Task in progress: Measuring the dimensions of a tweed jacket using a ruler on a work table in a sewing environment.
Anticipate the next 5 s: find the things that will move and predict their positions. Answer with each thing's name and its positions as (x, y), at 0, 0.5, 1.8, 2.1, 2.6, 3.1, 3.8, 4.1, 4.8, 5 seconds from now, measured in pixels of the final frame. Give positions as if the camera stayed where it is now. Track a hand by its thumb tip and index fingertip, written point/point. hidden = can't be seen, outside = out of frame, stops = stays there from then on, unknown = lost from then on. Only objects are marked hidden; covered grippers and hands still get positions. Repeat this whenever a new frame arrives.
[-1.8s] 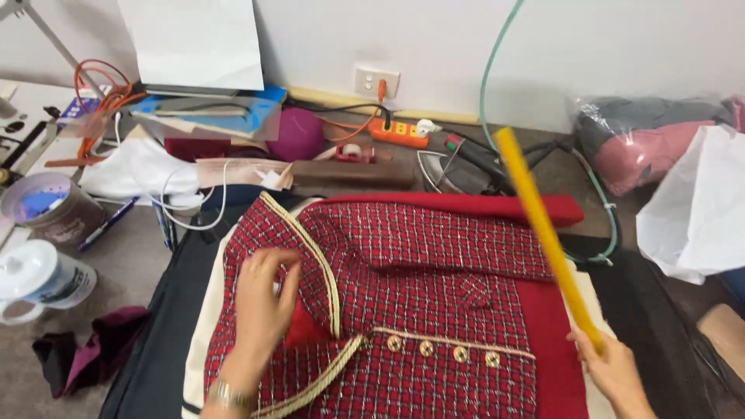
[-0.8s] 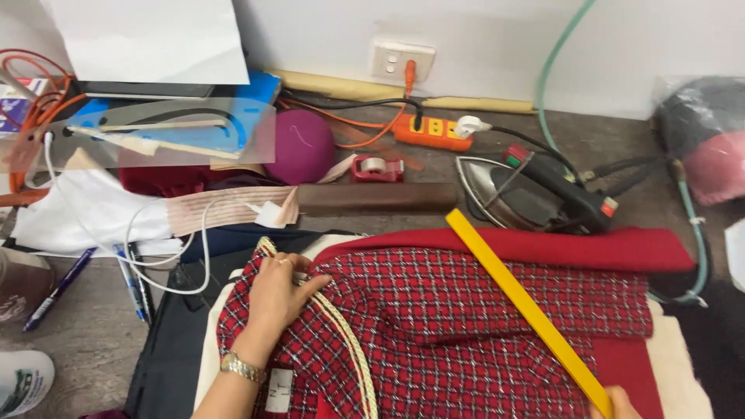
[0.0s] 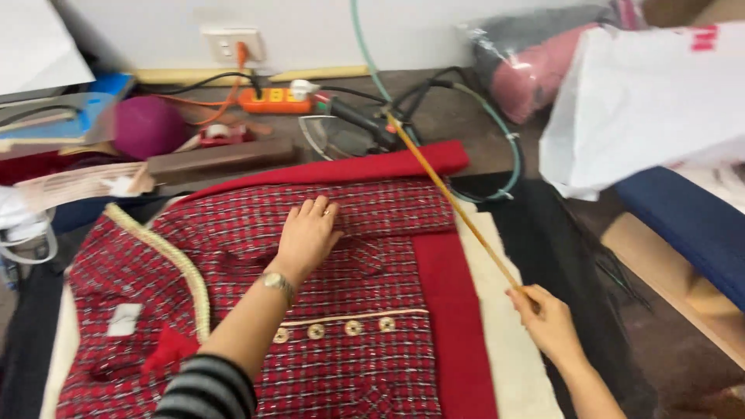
yellow ruler: (466, 215) (586, 297) (507, 263) (511, 264) (510, 264) (512, 264) (515, 264) (516, 262) (638, 285) (627, 311)
red plaid tweed jacket: (256, 314) (280, 311) (304, 334) stops
left hand: (340, 234)/(334, 209) (315, 151)/(302, 145) (460, 382)/(454, 357) (461, 376)/(453, 354) (465, 375)/(457, 359) (439, 340)/(424, 319) (427, 332)/(420, 312) (422, 338)/(431, 313) (431, 345)/(428, 324) (433, 344)/(429, 330)
right hand: (511, 294)/(512, 308) (618, 345)/(606, 353) (565, 324)/(561, 328) (566, 327)/(563, 325) (566, 326)/(563, 327) (568, 323)/(566, 327) (572, 322)/(568, 326) (570, 334)/(570, 313) (597, 351)/(592, 341) (565, 348)/(557, 349)

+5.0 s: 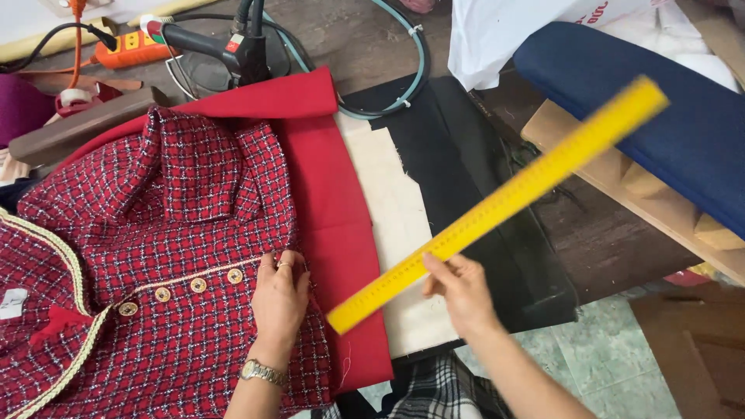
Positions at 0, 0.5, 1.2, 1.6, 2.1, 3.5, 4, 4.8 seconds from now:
yellow ruler: (497, 206) (502, 261) (466, 245) (466, 242) (463, 232) (472, 236) (464, 246) (478, 184)
red plaid tweed jacket: (151, 286) (154, 286) (155, 284) (155, 283) (155, 283) (161, 271) (153, 274) (146, 286)
left hand: (306, 277)/(299, 264) (309, 282)/(301, 259) (314, 269)/(301, 248) (312, 279)/(298, 249) (318, 276)/(299, 251) (317, 271)/(300, 248) (315, 271)/(296, 249) (291, 271)/(291, 250)
right hand: (425, 258)/(421, 260) (417, 270)/(412, 260) (412, 263)/(408, 277) (417, 266)/(401, 248) (418, 264)/(394, 247) (381, 249)/(371, 252) (386, 272)/(363, 244) (368, 243)/(378, 237)

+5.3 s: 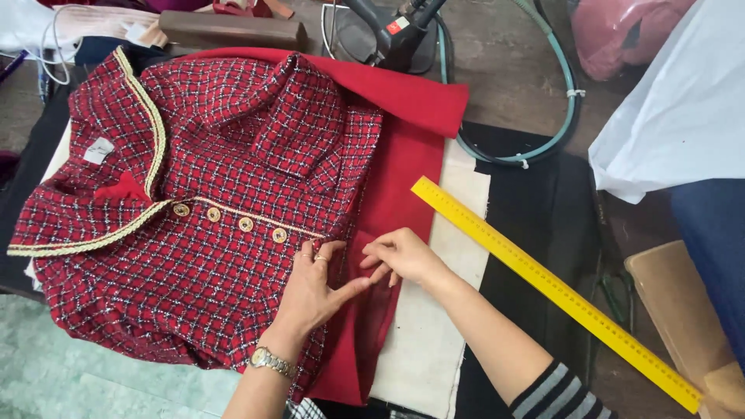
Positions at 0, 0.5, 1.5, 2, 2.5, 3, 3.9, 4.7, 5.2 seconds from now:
yellow ruler: (559, 293) (559, 293) (548, 292) (520, 296) (535, 322) (534, 321) (527, 322) stops
plain red garment: (387, 236) (381, 238) (376, 251) stops
left hand: (368, 287)/(343, 249) (348, 288)/(341, 247) (350, 295)/(340, 249) stops
right hand: (366, 247)/(363, 256) (376, 252)/(371, 256) (477, 251)/(478, 227) (491, 295)/(481, 265) (476, 323)/(453, 296) (473, 324)/(451, 299) (473, 326)/(451, 300) (471, 326)/(459, 309) (472, 326)/(459, 309)

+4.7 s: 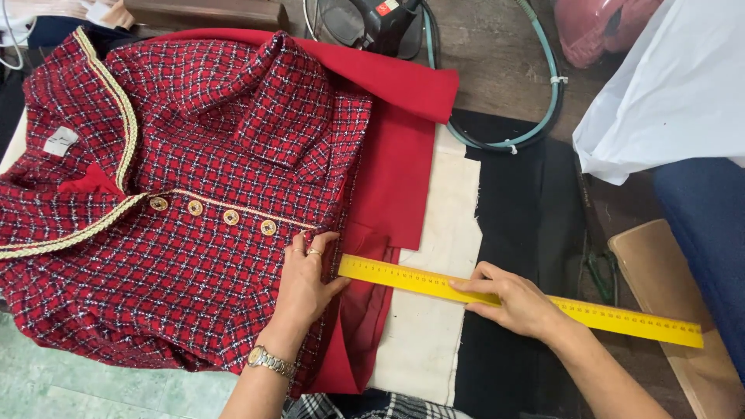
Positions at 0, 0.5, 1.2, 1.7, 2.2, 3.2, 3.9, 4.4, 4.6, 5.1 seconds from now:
yellow ruler: (520, 300) (520, 300) (531, 293) (534, 296) (519, 303) (516, 336) (515, 336) (515, 335) (528, 319) (563, 294)
left hand: (346, 287)/(335, 237) (346, 287)/(335, 237) (355, 279)/(336, 233) (339, 264)/(330, 222) (336, 274)/(338, 240) (335, 282)/(338, 241) (337, 281)/(337, 241) (339, 282)/(336, 241) (321, 298)/(310, 253) (307, 392)/(304, 347)
right hand: (470, 310)/(457, 294) (470, 310)/(457, 294) (491, 288)/(480, 261) (490, 282)/(483, 255) (479, 302)/(470, 270) (471, 339)/(453, 302) (471, 340)/(453, 303) (471, 338)/(453, 302) (491, 313)/(484, 281) (528, 258)/(534, 232)

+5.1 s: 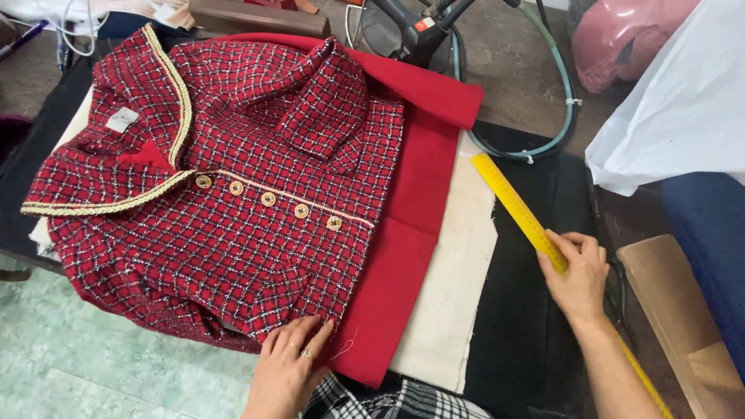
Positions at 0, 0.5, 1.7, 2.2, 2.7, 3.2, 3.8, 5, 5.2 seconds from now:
left hand: (327, 366)/(329, 320) (303, 326)/(302, 297) (294, 318)/(295, 292) (295, 318)/(295, 292) (341, 344)/(342, 331) (347, 321)/(345, 306) (371, 316)/(348, 270) (343, 222)/(352, 189) (350, 227)/(347, 188)
right hand: (542, 255)/(549, 232) (407, 304)/(434, 313) (406, 318)/(390, 308) (406, 317)/(392, 310) (429, 291)/(419, 293) (400, 274)/(398, 243) (387, 287)/(391, 242) (440, 284)/(428, 270) (427, 285)/(415, 276)

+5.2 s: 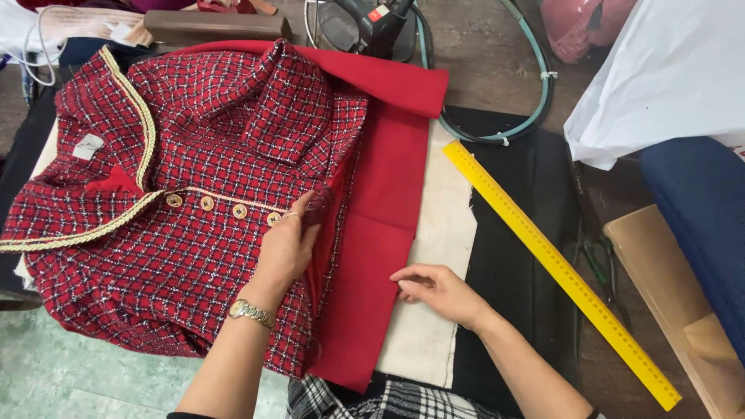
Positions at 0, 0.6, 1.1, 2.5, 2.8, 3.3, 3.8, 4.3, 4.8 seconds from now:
plain red garment: (383, 223) (382, 225) (382, 223) (385, 222) (384, 197) stops
left hand: (319, 231)/(312, 192) (296, 300)/(289, 274) (275, 297)/(271, 278) (329, 309)/(314, 277) (326, 311)/(312, 279) (307, 309)/(302, 281) (9, 268)/(9, 261) (33, 259)/(32, 253) (62, 269)/(19, 235)
right hand: (400, 283)/(390, 275) (321, 269)/(298, 256) (406, 239)/(400, 244) (413, 236)/(408, 242) (412, 230)/(406, 244) (397, 224)/(410, 208) (287, 201)/(309, 177) (400, 215)/(412, 205) (383, 223)/(403, 215)

